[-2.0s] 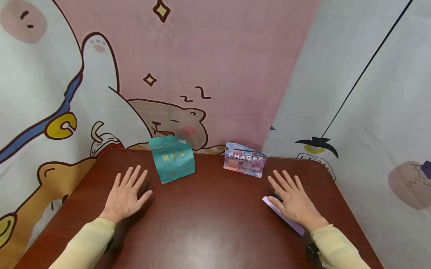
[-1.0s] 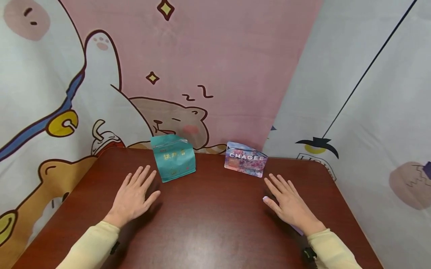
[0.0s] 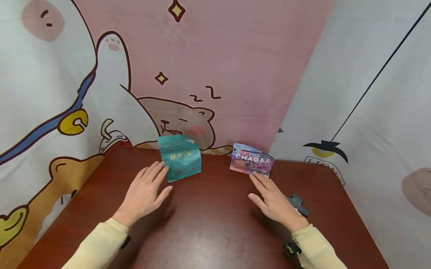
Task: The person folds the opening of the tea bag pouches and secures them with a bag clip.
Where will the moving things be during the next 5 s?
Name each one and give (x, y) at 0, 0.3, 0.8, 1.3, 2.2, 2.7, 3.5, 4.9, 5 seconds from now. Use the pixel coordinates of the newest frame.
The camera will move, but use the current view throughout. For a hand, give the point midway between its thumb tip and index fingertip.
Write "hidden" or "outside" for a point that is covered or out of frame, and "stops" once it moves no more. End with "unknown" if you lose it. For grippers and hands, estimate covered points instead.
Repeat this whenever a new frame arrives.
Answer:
left hand: (174, 177) (177, 174) (181, 168) (188, 158) (192, 139) (192, 139) (196, 141) (197, 145) (199, 147)
right hand: (255, 186) (252, 183) (244, 178) (234, 171) (214, 159) (208, 153) (204, 148) stops

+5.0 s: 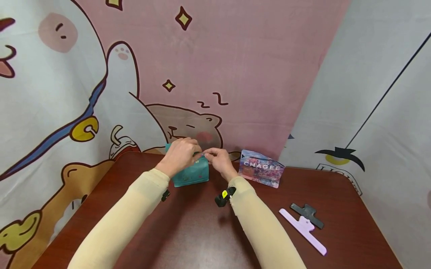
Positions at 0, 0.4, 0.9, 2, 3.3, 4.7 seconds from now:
left hand: (206, 153) (202, 150) (200, 151) (202, 152) (196, 148) (196, 149)
right hand: (208, 154) (208, 154) (202, 153) (202, 154) (208, 155) (227, 163)

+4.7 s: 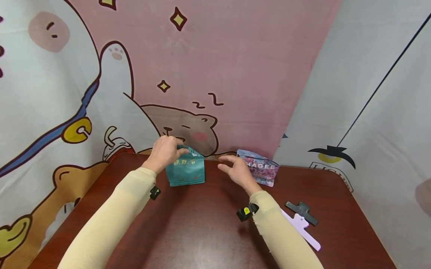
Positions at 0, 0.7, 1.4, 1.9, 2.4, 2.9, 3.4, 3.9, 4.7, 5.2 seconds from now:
right hand: (223, 163) (238, 166) (250, 167) (257, 173) (263, 181) (271, 183) (279, 188) (285, 196) (296, 208) (299, 213)

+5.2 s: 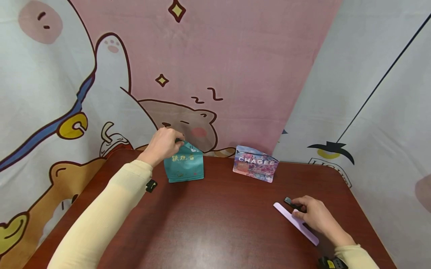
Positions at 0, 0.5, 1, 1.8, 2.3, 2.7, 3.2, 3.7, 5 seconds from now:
long lilac bag clip: (296, 223) (296, 223) (296, 222) (296, 222) (294, 216) (293, 211) (289, 207) (284, 203) (276, 195)
right hand: (298, 210) (299, 214) (301, 217) (301, 217) (298, 208) (297, 207) (294, 204) (290, 199) (281, 192)

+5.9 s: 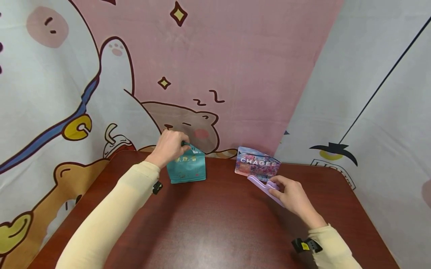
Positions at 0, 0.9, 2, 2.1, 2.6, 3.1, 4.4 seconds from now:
long lilac bag clip: (267, 190) (258, 182) (241, 172) (240, 171) (234, 168) (228, 163) (220, 159)
right hand: (275, 187) (266, 178) (249, 167) (248, 166) (242, 163) (236, 159) (226, 154)

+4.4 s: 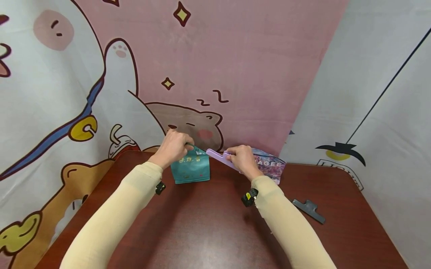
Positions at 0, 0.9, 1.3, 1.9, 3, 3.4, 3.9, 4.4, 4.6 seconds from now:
long lilac bag clip: (224, 159) (222, 158) (221, 158) (219, 157) (215, 157) (211, 156) (211, 155) (208, 154) (207, 153)
right hand: (230, 154) (228, 153) (227, 153) (226, 152) (222, 152) (218, 151) (218, 151) (216, 150) (214, 148)

